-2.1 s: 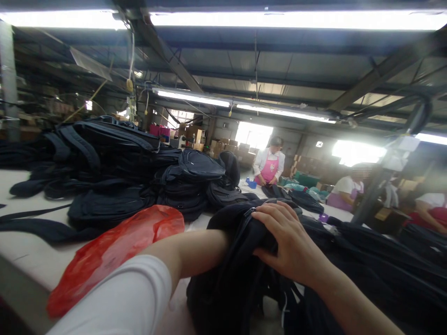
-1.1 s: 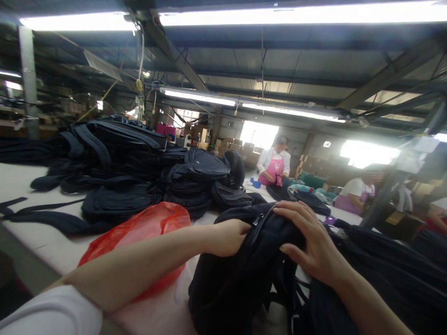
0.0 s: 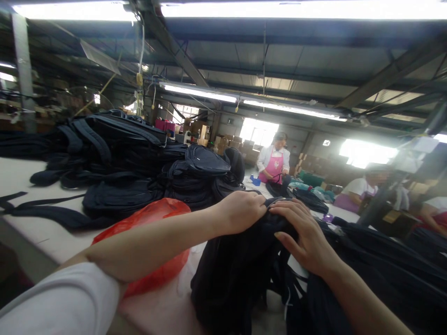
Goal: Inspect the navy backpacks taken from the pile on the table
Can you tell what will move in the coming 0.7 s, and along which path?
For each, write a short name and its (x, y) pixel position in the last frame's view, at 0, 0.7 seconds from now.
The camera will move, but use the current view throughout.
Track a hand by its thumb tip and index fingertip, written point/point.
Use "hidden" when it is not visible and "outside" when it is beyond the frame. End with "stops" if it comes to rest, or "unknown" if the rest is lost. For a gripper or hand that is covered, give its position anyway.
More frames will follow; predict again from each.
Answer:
navy backpack: (241, 265) (255, 252)
left hand: (258, 212)/(258, 214) (231, 247)/(227, 254)
right hand: (274, 232)/(270, 213) (293, 208)/(291, 214)

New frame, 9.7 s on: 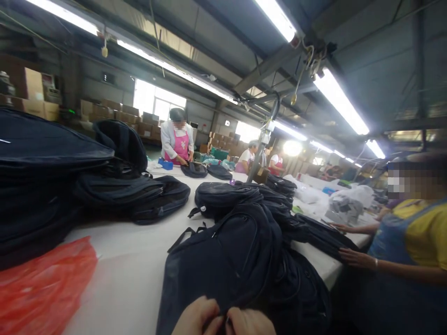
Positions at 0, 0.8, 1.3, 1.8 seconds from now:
navy backpack with front zip pocket: (220, 265) (216, 266) (222, 279) (219, 284)
left hand: (217, 319)/(212, 331) (195, 317)/outside outside outside

